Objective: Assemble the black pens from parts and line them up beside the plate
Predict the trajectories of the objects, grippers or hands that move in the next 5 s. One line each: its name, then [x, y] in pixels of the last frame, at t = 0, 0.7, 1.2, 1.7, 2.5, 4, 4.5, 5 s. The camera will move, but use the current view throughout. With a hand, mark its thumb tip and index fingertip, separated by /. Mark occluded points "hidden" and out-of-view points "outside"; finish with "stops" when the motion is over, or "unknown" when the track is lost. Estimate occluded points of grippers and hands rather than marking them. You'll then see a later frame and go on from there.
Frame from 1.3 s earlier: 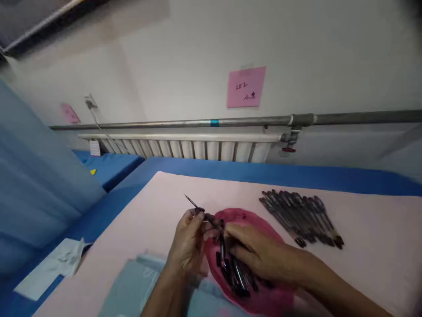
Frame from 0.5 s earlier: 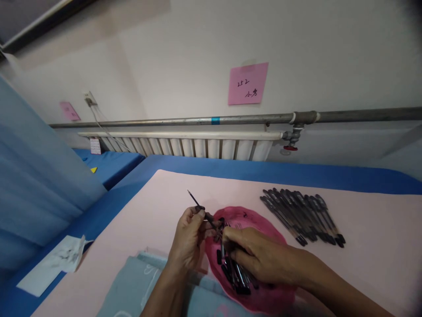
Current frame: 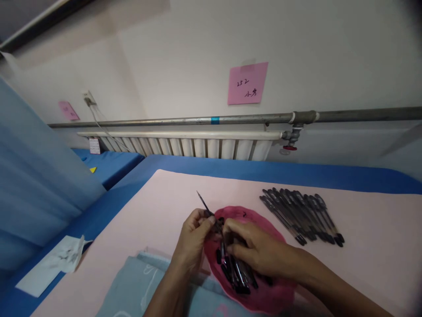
black pen with clear barrel: [211, 215] [211, 212] [207, 211] [206, 210] [208, 214] [205, 213] [205, 213] [198, 212]
left hand: [216, 214]/[213, 218] [224, 225]/[223, 216] [217, 218]/[216, 212] [215, 214]/[211, 210] [218, 215]/[214, 212] [214, 214]/[211, 215] [216, 215]/[214, 217] [202, 213]/[205, 208]
right hand: [232, 247]/[231, 246] [243, 207]/[242, 209] [272, 248]/[271, 257] [241, 227]/[233, 227] [233, 235]/[227, 232] [225, 231]/[221, 228] [226, 230]/[222, 232] [243, 218]/[239, 224]

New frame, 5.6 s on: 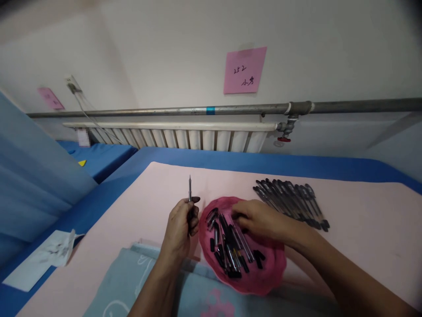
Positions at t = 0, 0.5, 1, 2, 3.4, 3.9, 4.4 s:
black pen with clear barrel: [191, 204] [192, 205] [193, 205] [215, 210] [219, 215] stops
black rubber pen grip: hidden hidden hidden [237, 197] [236, 192] [230, 197] [228, 198]
left hand: [195, 201]/[199, 200] [197, 201]/[200, 201] [197, 203]/[201, 202] [215, 209]/[215, 224] [225, 219]/[221, 231] [225, 218]/[222, 229] [228, 215]/[226, 219]
right hand: [240, 217]/[239, 226] [246, 220]/[242, 229] [253, 255]/[247, 263] [238, 199]/[234, 190] [239, 190]/[239, 186] [233, 195]/[233, 192] [228, 199]/[230, 191]

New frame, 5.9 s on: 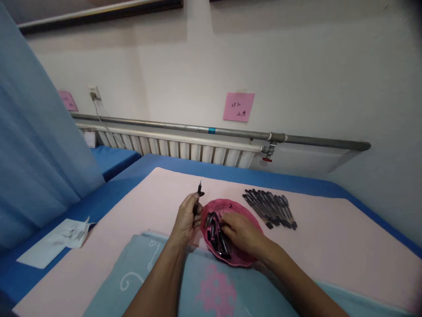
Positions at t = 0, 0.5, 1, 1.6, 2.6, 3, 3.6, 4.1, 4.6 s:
black pen with clear barrel: [196, 203] [189, 208] [197, 207] [208, 216] stops
black rubber pen grip: [199, 189] [191, 196] [201, 197] [214, 208] stops
left hand: [200, 193]/[199, 200] [190, 200]/[192, 204] [200, 201]/[203, 203] [211, 210]/[213, 215] [213, 215]/[215, 220] stops
right hand: [224, 225]/[220, 231] [229, 221]/[225, 226] [223, 226]/[221, 230] [231, 196]/[229, 196] [223, 206]/[222, 205] [219, 207]/[222, 209] [219, 205]/[218, 203] stops

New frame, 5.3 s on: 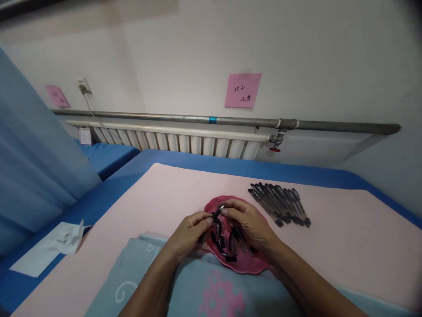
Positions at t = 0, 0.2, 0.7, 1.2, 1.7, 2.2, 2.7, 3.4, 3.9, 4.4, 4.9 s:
black pen with clear barrel: [210, 220] [210, 220] [205, 213] [198, 212] [197, 212] [198, 216] [203, 216] [212, 219] [213, 223] [214, 225] [310, 206]
black rubber pen grip: [216, 214] [216, 214] [211, 208] [202, 205] [202, 205] [205, 208] [209, 210] hidden hidden hidden hidden
black pen cap: hidden hidden hidden hidden hidden hidden [230, 201] [223, 206] [221, 198] [208, 206] [310, 191]
left hand: [214, 217]/[217, 222] [214, 217]/[217, 222] [208, 215]/[211, 216] [202, 208]/[203, 213] [201, 209]/[202, 215] [202, 212]/[204, 217] [207, 216]/[207, 223] [210, 217]/[210, 226] [204, 209]/[211, 226] [222, 228]/[222, 230] [203, 215]/[204, 211]
right hand: [223, 209]/[220, 206] [222, 209]/[221, 205] [223, 205]/[219, 204] [224, 230]/[213, 232] [226, 215]/[220, 217] [234, 222]/[225, 225] [227, 207]/[223, 203] [221, 206]/[221, 206] [220, 217]/[218, 213] [222, 245]/[216, 236] [319, 214]/[311, 212]

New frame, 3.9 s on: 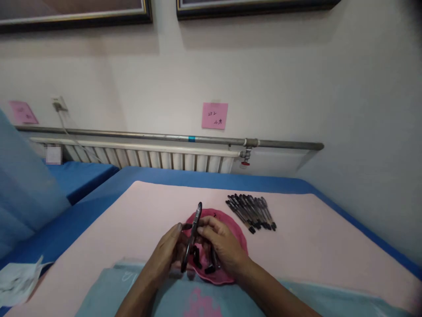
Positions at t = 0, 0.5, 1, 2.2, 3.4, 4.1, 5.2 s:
black pen with clear barrel: [192, 237] [193, 238] [272, 211] stops
black pen cap: [198, 211] [188, 220] [271, 199] hidden hidden hidden hidden
left hand: [183, 224]/[191, 240] [200, 240]/[200, 242] [182, 230]/[185, 226] [188, 206]/[188, 210] [218, 235]/[210, 234] [211, 235]/[207, 235] [196, 209]/[189, 213]
right hand: [198, 230]/[197, 226] [200, 258]/[195, 250] [279, 218]/[274, 216] [255, 228]/[248, 229] [228, 210]/[224, 214] [224, 234]/[219, 233] [219, 235]/[211, 236]

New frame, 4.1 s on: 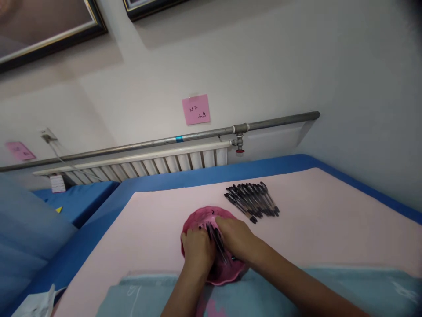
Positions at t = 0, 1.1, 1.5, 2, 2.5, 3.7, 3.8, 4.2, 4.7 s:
black pen with clear barrel: hidden [184, 217] [185, 218] [210, 226] [189, 220] stops
left hand: [210, 235]/[207, 235] [186, 214]/[181, 219] [187, 214]/[184, 219] [214, 234]/[214, 226] [196, 224]/[194, 219] [191, 217]/[187, 218] [193, 218]/[189, 217] stops
right hand: [221, 231]/[217, 231] [214, 235]/[206, 238] [214, 236]/[207, 240] [211, 229]/[207, 227] [221, 212]/[218, 214] [214, 229]/[209, 229] [212, 231]/[210, 233] [213, 233]/[210, 237] [211, 230]/[208, 233]

